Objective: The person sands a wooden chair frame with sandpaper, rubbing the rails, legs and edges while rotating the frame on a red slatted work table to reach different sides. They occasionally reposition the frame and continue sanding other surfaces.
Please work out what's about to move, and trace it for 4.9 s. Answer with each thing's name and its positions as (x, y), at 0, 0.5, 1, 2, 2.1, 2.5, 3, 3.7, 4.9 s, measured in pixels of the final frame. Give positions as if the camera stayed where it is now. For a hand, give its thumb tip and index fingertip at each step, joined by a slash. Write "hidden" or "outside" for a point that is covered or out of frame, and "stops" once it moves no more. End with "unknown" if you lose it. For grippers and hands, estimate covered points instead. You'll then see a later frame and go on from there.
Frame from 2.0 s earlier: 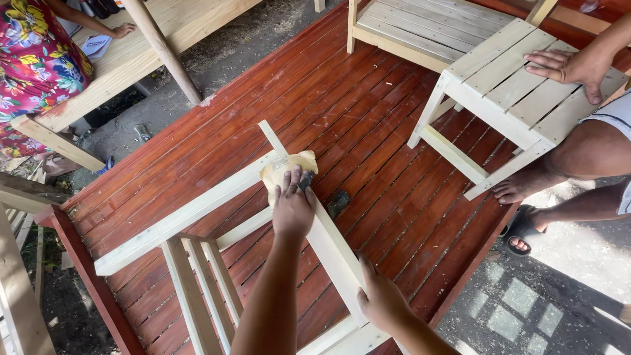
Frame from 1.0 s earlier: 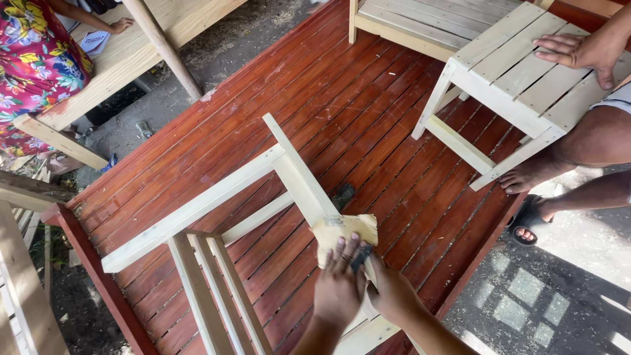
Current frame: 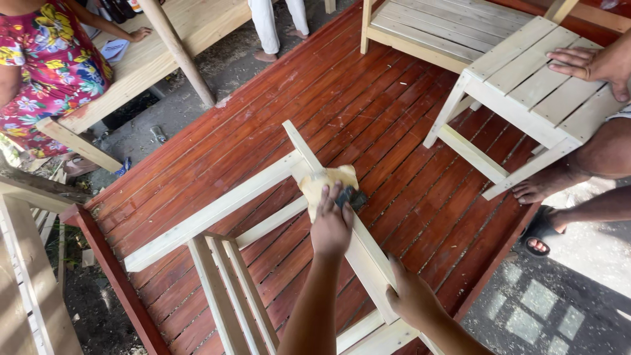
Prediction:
pale wooden chair frame: (276, 251) (275, 251) (272, 250) (260, 260) stops
tan sandpaper sheet: (329, 187) (353, 229) (322, 188) (368, 282) (353, 259) (366, 283) (367, 286) (378, 288) (378, 290)
left hand: (344, 201)/(343, 189) (370, 250)/(370, 230) (342, 198)/(340, 181) (387, 304)/(381, 279) (380, 291)/(375, 268) (394, 309)/(385, 284) (398, 321)/(393, 291) (398, 329)/(400, 300) (406, 308)/(396, 285)
right hand: (388, 286)/(390, 252) (385, 287)/(387, 252) (369, 267)/(375, 250) (410, 290)/(385, 284) (409, 294)/(382, 287) (405, 292)/(381, 287) (411, 270)/(379, 275) (420, 270)/(389, 273) (426, 234)/(383, 242)

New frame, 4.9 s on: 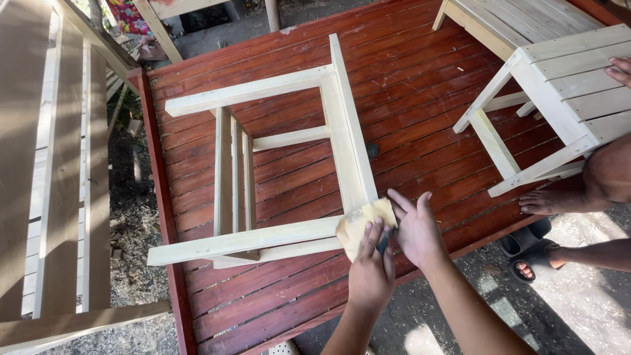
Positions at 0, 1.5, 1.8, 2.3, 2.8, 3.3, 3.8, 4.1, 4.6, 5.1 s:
pale wooden chair frame: (279, 163) (291, 175) (289, 174) (286, 184) (280, 179) (280, 177) (282, 182) (282, 183) (287, 187) (288, 174)
tan sandpaper sheet: (366, 225) (341, 162) (356, 206) (350, 194) (326, 112) (323, 116) (327, 120) (326, 97) (339, 152) (361, 226)
left hand: (384, 248)/(384, 227) (364, 171)/(362, 155) (376, 212)/(371, 197) (362, 193)/(365, 179) (337, 104)/(339, 105) (335, 108)/(341, 116) (339, 116)/(337, 108) (341, 97)/(338, 87) (353, 148)/(351, 134) (373, 225)/(377, 214)
right hand: (430, 192)/(388, 193) (375, 211)/(389, 204) (390, 208)/(385, 214) (363, 156)/(364, 150) (355, 169)/(357, 152) (351, 172)/(353, 154) (352, 164)/(355, 147) (355, 157)/(356, 142) (356, 130)/(354, 117) (377, 180)/(376, 165)

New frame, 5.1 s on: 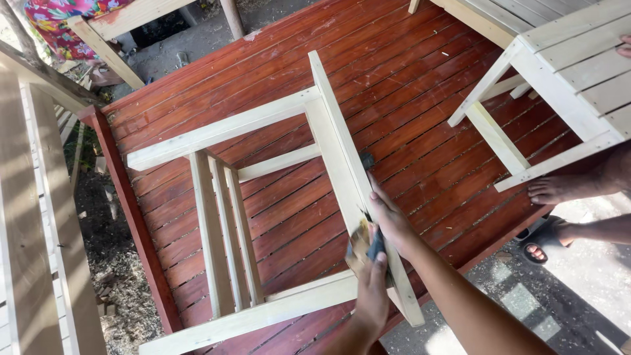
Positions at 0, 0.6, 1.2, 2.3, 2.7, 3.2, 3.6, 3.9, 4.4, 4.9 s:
pale wooden chair frame: (276, 202) (277, 199) (271, 197) (266, 195) (272, 192) (273, 187) (271, 184) (270, 184) (270, 185) (276, 179)
tan sandpaper sheet: (364, 247) (370, 248) (364, 254) (303, 256) (212, 304) (195, 311) (305, 268) (204, 322) (174, 322) (279, 272)
left hand: (377, 245)/(379, 229) (384, 249)/(376, 225) (380, 250)/(371, 227) (330, 264)/(319, 242) (232, 289)/(219, 277) (227, 307)/(225, 288) (330, 269)/(324, 251) (235, 292)/(225, 280) (203, 300)/(200, 283) (308, 274)/(305, 255)
right hand: (374, 195)/(369, 176) (393, 239)/(387, 217) (383, 224)/(377, 202) (365, 237)/(359, 208) (332, 259)/(334, 234) (333, 261)/(334, 226) (345, 262)/(335, 230) (338, 255)/(332, 230) (342, 254)/(336, 226) (349, 247)/(350, 217)

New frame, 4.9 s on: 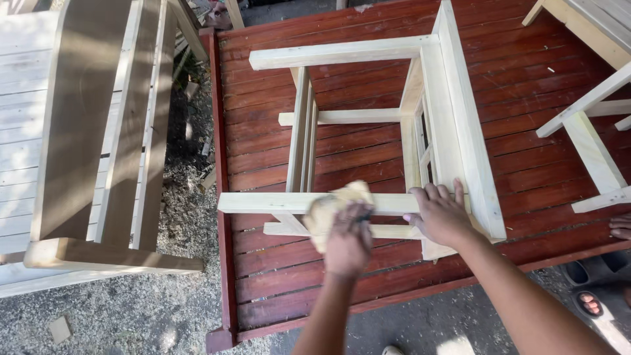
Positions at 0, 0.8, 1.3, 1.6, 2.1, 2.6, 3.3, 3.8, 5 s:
pale wooden chair frame: (357, 133) (359, 137) (360, 140) (360, 141) (359, 140) (361, 139) (365, 139) (363, 140) (372, 141)
tan sandpaper sheet: (336, 213) (291, 200) (322, 204) (341, 207) (372, 211) hidden hidden hidden (348, 207)
left hand: (364, 223)/(365, 207) (336, 197)/(332, 202) (404, 203)/(406, 211) (425, 208)/(417, 216) (420, 208)/(413, 216) (424, 204)/(420, 210) (340, 205)/(337, 205) (418, 211)/(416, 212) (380, 215)/(386, 193)
right hand: (406, 216)/(414, 192) (422, 211)/(444, 167) (418, 228)/(462, 177) (414, 231)/(455, 182) (410, 228)/(451, 182) (409, 227)/(452, 181) (411, 225)/(451, 180) (414, 225)/(454, 180) (477, 183)/(483, 179)

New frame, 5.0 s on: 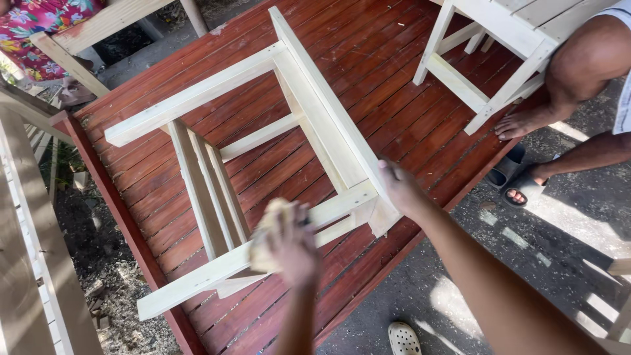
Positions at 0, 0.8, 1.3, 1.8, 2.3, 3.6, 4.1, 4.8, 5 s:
pale wooden chair frame: (266, 163) (267, 163) (268, 159) (266, 159) (268, 158) (259, 160) (248, 161) (244, 165) (243, 163)
tan sandpaper sheet: (276, 234) (335, 206) (342, 203) (345, 199) (166, 294) (250, 264) (238, 269) (238, 272) (228, 280)
left hand: (309, 224)/(304, 202) (365, 217)/(369, 197) (372, 222)/(375, 195) (377, 214)/(383, 188) (194, 268)/(195, 250) (251, 253)/(230, 260) (242, 258)/(228, 259) (243, 262)/(221, 264) (240, 264)/(219, 271)
right hand: (371, 158)/(376, 150) (379, 164)/(382, 160) (386, 159)/(392, 155) (391, 159)/(392, 161) (394, 154)/(401, 159) (313, 243)/(303, 211) (313, 242)/(295, 214) (311, 237)/(286, 217) (310, 236)/(285, 215)

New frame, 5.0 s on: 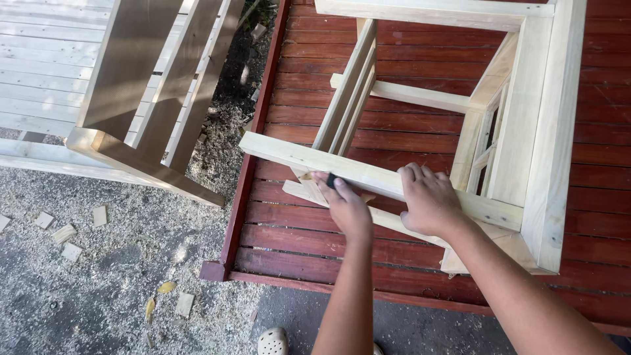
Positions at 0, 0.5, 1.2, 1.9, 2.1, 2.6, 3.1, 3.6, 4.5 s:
pale wooden chair frame: (419, 104) (416, 101) (424, 110) (432, 130) (431, 132) (432, 140) (432, 140) (431, 144) (433, 161)
tan sandpaper sheet: (321, 183) (320, 181) (250, 153) (322, 177) (323, 177) (335, 48) (375, 163) (396, 154) (378, 93)
left hand: (340, 181)/(320, 172) (343, 182)/(321, 175) (272, 152)/(258, 140) (351, 194)/(348, 198) (350, 197)/(343, 204) (369, 81)/(376, 62) (357, 157)/(359, 167) (367, 94)/(363, 91) (365, 116)/(375, 119)
right hand: (410, 212)/(406, 177) (421, 209)/(406, 177) (399, 215)/(421, 191) (380, 207)/(402, 224) (375, 214)/(401, 239) (373, 196)/(376, 200) (387, 175)/(381, 147) (390, 160)/(389, 161) (380, 99)/(384, 88)

